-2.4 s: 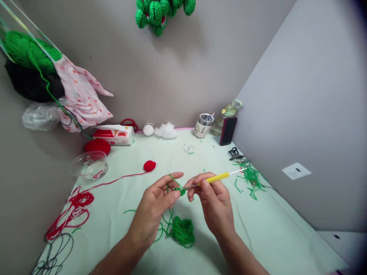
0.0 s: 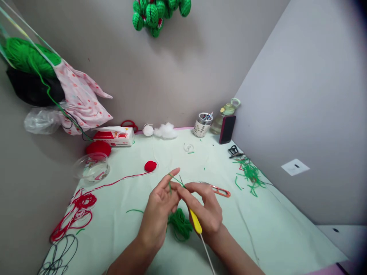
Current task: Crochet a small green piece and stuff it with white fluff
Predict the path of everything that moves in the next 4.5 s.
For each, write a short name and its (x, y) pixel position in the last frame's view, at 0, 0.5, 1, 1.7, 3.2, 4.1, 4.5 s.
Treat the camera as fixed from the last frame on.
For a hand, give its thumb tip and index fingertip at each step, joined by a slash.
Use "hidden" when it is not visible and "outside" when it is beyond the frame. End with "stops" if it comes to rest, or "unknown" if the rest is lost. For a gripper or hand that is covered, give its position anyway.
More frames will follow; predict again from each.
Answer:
yellow-handled crochet hook: (196, 221) (200, 211) (216, 179) (199, 220) (218, 203) (221, 186) (213, 177)
loose green yarn bundle: (181, 223) (181, 224) (180, 221) (182, 222) (180, 214) stops
right hand: (188, 197)/(178, 191) (189, 190)/(180, 187) (199, 179)/(191, 181) (192, 194)/(182, 191) (197, 193)/(187, 190) (199, 183)/(191, 182) (202, 177)/(193, 180)

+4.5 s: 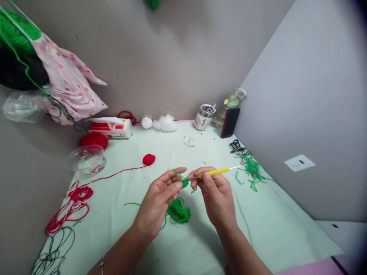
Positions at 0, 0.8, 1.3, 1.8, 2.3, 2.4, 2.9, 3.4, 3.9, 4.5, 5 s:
yellow-handled crochet hook: (216, 172) (222, 180) (224, 176) (217, 173) (218, 201) (225, 184) (221, 195) (214, 180) (217, 174) (223, 185) (216, 180)
right hand: (203, 172)/(194, 175) (202, 179)/(193, 180) (202, 175)/(194, 176) (204, 173)/(195, 178) (197, 186)/(186, 186) (203, 179)/(194, 180) (196, 188)/(185, 186) (198, 177)/(189, 178) (202, 174)/(193, 176) (199, 183)/(189, 182) (200, 177)/(191, 179)

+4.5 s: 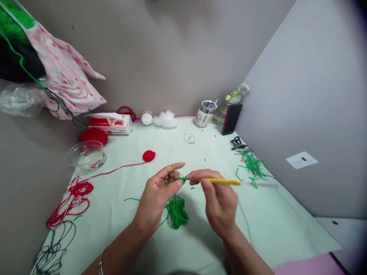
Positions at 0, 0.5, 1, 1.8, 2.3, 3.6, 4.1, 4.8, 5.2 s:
yellow-handled crochet hook: (224, 181) (217, 175) (221, 172) (212, 201) (217, 177) (199, 208) (210, 195) (217, 167) (199, 207)
loose green yarn bundle: (177, 212) (177, 211) (178, 208) (177, 206) (176, 207) (179, 205) (178, 199) stops
right hand: (200, 179)/(189, 178) (200, 172)/(192, 174) (201, 172)/(193, 172) (191, 187)/(181, 181) (198, 172)/(189, 173) (191, 184)/(181, 181) (192, 180)/(183, 177) (206, 168)/(196, 172) (190, 186)/(180, 184)

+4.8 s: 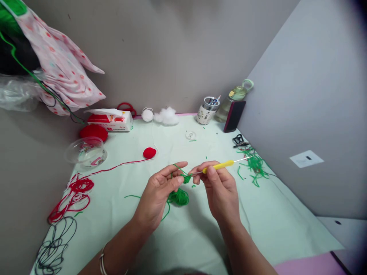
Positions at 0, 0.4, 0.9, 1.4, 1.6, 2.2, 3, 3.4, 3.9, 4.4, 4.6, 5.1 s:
yellow-handled crochet hook: (220, 166) (200, 207) (217, 183) (216, 174) (218, 167) (197, 210) (228, 175) (218, 167) (209, 211) (219, 188) (201, 208) (218, 184)
loose green yarn bundle: (179, 198) (179, 198) (179, 210) (179, 209) (180, 210) (180, 212) (179, 210) stops
left hand: (186, 175)/(187, 163) (186, 176)/(183, 160) (187, 174)/(184, 159) (187, 175)/(187, 164) (188, 177)/(187, 164) (187, 176)/(182, 159) (182, 172)/(187, 164) (186, 176)/(187, 163) (183, 174)/(179, 158) (183, 174)/(180, 159) (184, 173)/(186, 162) (187, 175)/(185, 159)
right hand: (208, 166)/(198, 171) (191, 185)/(182, 182) (193, 177)/(184, 175) (198, 171)/(191, 171) (206, 166)/(197, 170) (189, 186)/(178, 179) (203, 172)/(194, 171) (204, 166)/(196, 170) (190, 188)/(180, 181) (194, 180)/(185, 177) (193, 183)/(182, 179) (197, 176)/(189, 177)

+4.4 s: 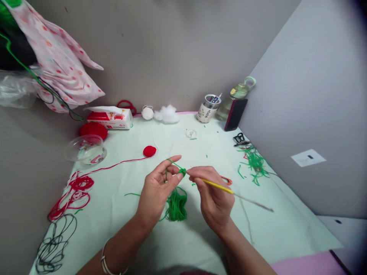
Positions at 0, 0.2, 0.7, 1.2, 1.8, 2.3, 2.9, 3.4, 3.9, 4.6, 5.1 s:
yellow-handled crochet hook: (220, 187) (201, 207) (219, 183) (218, 176) (202, 199) (218, 169) (228, 181) (227, 187) (204, 200) (218, 172) (213, 167)
small green crochet piece: (182, 172) (182, 173) (183, 176) (185, 178) (185, 177) (185, 176) (180, 177) (183, 177) (184, 177) (184, 177) (187, 181)
left hand: (184, 172)/(180, 157) (184, 171)/(187, 160) (187, 174)/(186, 157) (188, 176)/(187, 160) (185, 171)/(185, 159) (186, 174)/(187, 160) (184, 176)/(184, 161) (185, 173)/(187, 160) (186, 172)/(187, 162) (185, 173)/(184, 158) (189, 180)/(190, 163)
right hand: (195, 178)/(185, 175) (193, 182)/(182, 178) (198, 174)/(189, 175) (198, 172)/(190, 174) (192, 177)/(184, 173) (201, 167)/(193, 168) (204, 176)/(193, 176) (201, 178)/(192, 175) (191, 178)/(184, 173) (199, 171)/(191, 171) (202, 167)/(195, 172)

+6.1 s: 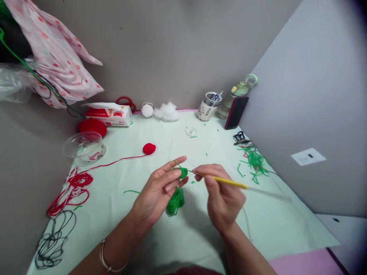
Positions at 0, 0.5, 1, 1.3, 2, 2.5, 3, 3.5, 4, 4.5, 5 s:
yellow-handled crochet hook: (231, 183) (210, 194) (218, 162) (216, 191) (202, 198) (219, 165) (199, 204) (222, 168) (201, 203) (218, 168) (217, 167)
right hand: (203, 174)/(192, 172) (195, 175)/(187, 171) (206, 162)/(197, 166) (194, 177)/(184, 173) (192, 176)/(184, 171) (204, 164)/(196, 166) (191, 181)/(181, 176) (203, 167)/(194, 166) (191, 177)/(183, 174) (198, 167)/(191, 167) (200, 166)/(193, 166)

